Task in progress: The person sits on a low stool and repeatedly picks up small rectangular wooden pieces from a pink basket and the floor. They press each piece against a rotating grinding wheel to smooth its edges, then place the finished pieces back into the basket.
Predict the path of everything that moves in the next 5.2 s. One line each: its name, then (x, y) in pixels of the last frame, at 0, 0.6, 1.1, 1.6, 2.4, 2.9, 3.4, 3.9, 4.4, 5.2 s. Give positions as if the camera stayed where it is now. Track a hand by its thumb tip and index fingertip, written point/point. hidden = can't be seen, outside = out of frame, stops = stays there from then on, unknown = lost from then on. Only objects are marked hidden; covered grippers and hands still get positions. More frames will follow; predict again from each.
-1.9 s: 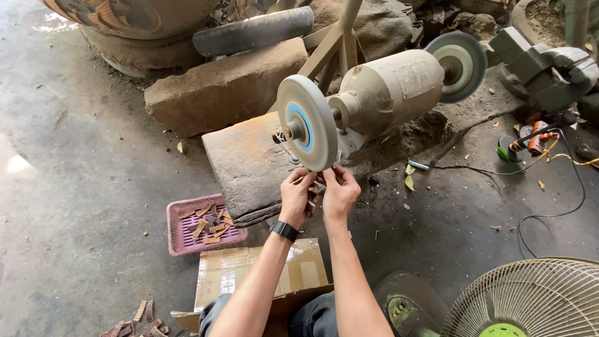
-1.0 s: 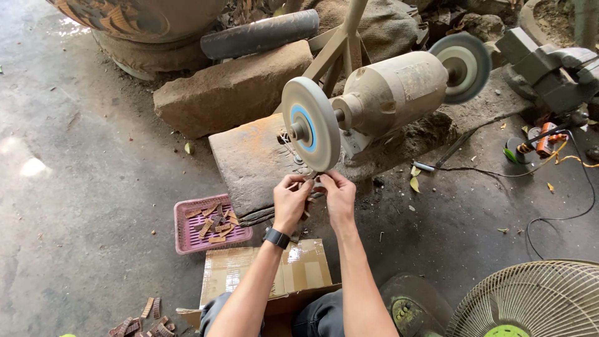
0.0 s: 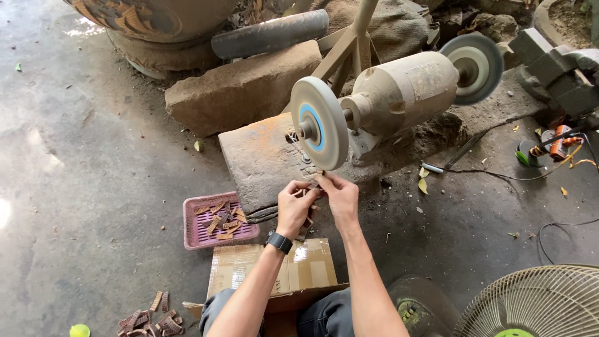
small brown wooden piece: (316, 178) (323, 175) (306, 172) (319, 175) (330, 179) hidden hidden hidden hidden hidden
small brown wooden piece: hidden hidden hidden hidden hidden hidden (312, 192) (307, 173) (321, 175) (313, 176)
left hand: (316, 189)/(312, 187) (318, 177)/(317, 179) (301, 177)/(297, 175) (317, 177)/(313, 177) (310, 182)/(312, 185) (310, 184)/(299, 173) (302, 181)/(304, 184) (302, 178)/(303, 180) (318, 174)/(320, 177) (309, 182)/(304, 180)
right hand: (323, 178)/(319, 171) (333, 175)/(331, 173) (315, 173)/(311, 169) (328, 178)/(322, 167) (332, 176)/(329, 173) (311, 197)/(307, 195) (321, 190)/(321, 189) (322, 180)/(328, 179) (327, 172)/(328, 168) (321, 178)/(318, 176)

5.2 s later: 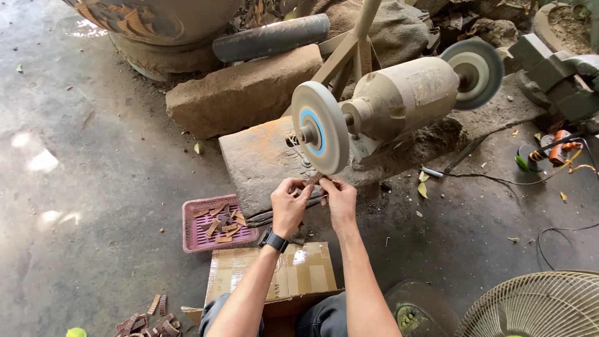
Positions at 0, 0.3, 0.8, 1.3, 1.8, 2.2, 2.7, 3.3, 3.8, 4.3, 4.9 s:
small brown wooden piece: (314, 179) (324, 182) (323, 180) (315, 182) (322, 178) (309, 175) (323, 177) (323, 179) (341, 199) hidden hidden
small brown wooden piece: hidden hidden hidden hidden hidden hidden hidden hidden (315, 201) (318, 197) (318, 177)
left hand: (311, 185)/(305, 182) (317, 182)/(313, 185) (316, 179)/(311, 184) (313, 188)/(311, 184) (321, 180)/(318, 182) (306, 179)/(303, 182) (319, 179)/(316, 183) (320, 179)/(315, 181) (300, 180)/(315, 189) (307, 182)/(314, 203) (311, 183)/(312, 182)
right hand: (322, 180)/(319, 178) (325, 183)/(320, 174) (323, 182)/(319, 175) (320, 188)/(320, 180) (334, 182)/(334, 177) (320, 173)/(318, 175) (331, 176)/(328, 170) (326, 179)/(323, 170) (334, 178)/(332, 177) (316, 202)/(315, 198) (325, 178)/(324, 179)

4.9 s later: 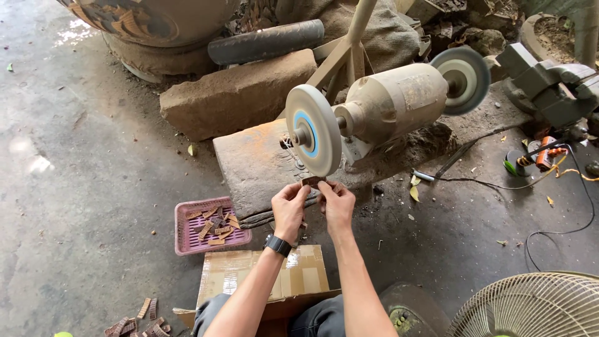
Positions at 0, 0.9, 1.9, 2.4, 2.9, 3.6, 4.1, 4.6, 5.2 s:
left hand: (307, 187)/(307, 187) (300, 186)/(297, 184) (313, 182)/(309, 188) (309, 189)/(303, 194) (308, 191)/(307, 180) (315, 182)/(314, 184) (303, 190)/(298, 187) (309, 189)/(303, 192) (294, 183)/(296, 189)

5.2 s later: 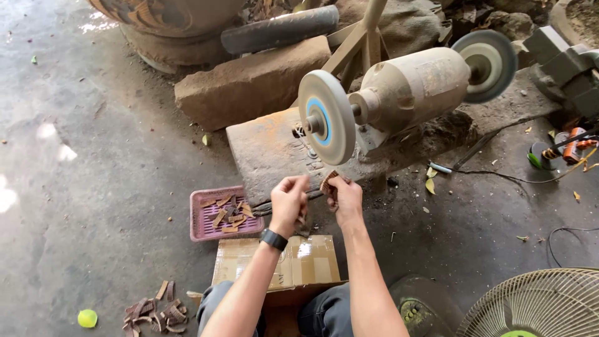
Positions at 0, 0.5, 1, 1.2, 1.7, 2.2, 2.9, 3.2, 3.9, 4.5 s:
small brown wooden piece: (328, 181) (313, 196) hidden hidden hidden hidden hidden hidden hidden hidden
small brown wooden piece: hidden (283, 196) (322, 183) (320, 176) (313, 170) (326, 175) (327, 175) (324, 174) (325, 177) (324, 181)
left hand: (305, 177)/(306, 184) (258, 163)/(279, 167) (315, 189)/(313, 186) (313, 184)/(313, 177) (309, 175)/(309, 176) (324, 177)/(324, 178) (322, 177)/(319, 178) (319, 181)/(314, 183) (321, 182)/(316, 184) (320, 186)/(317, 175)
right hand: (329, 178)/(330, 183) (293, 207)/(295, 203) (335, 180)/(326, 183) (322, 185)/(322, 184) (321, 174)/(322, 174) (337, 172)/(336, 172) (331, 176)/(330, 181) (329, 179)/(325, 178) (328, 182)/(324, 176) (325, 186)/(320, 180)

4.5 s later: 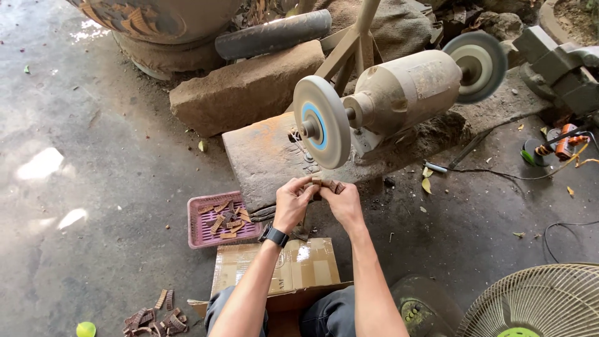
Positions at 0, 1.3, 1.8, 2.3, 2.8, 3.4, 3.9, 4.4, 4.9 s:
small brown wooden piece: hidden hidden hidden hidden hidden (302, 191) (317, 174) (328, 177) (312, 174)
left hand: (315, 187)/(312, 176) (323, 178)/(319, 180) (320, 181)/(316, 183) (320, 185)/(316, 187) (309, 177)/(311, 184) (292, 172)/(292, 168) (309, 177)/(310, 178) (322, 176)/(322, 175) (306, 180)/(300, 171)
right hand: (320, 187)/(316, 180) (330, 176)/(328, 178) (328, 179)/(323, 171) (327, 181)/(322, 174) (331, 177)/(327, 179) (312, 194)/(314, 190) (327, 181)/(331, 174) (339, 173)/(341, 170) (321, 175)/(321, 174)

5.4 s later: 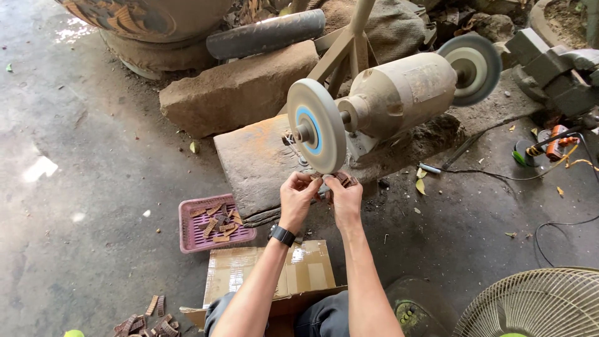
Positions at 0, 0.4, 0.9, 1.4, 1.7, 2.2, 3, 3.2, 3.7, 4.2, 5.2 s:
small brown wooden piece: (320, 177) (322, 178) (319, 176) (325, 173) (314, 171) (313, 175) (320, 173) (315, 175) (318, 177) (291, 207) hidden
left hand: (319, 180)/(314, 181) (321, 178)/(317, 180) (314, 189)/(307, 179) (320, 175)/(320, 176) (313, 174)/(311, 175) (313, 181)/(307, 181) (319, 177)/(313, 179) (313, 186)/(307, 184) (316, 181)/(314, 182) (294, 223)/(286, 214) (176, 237)/(177, 245)
right hand: (328, 177)/(326, 172) (328, 177)/(326, 172) (321, 181)/(320, 175) (336, 176)/(336, 173) (329, 172)/(328, 173) (323, 176)/(322, 173) (326, 174)/(325, 171) (320, 177)/(320, 174) (328, 175)/(326, 173) (287, 192)/(289, 197) (172, 262)/(178, 250)

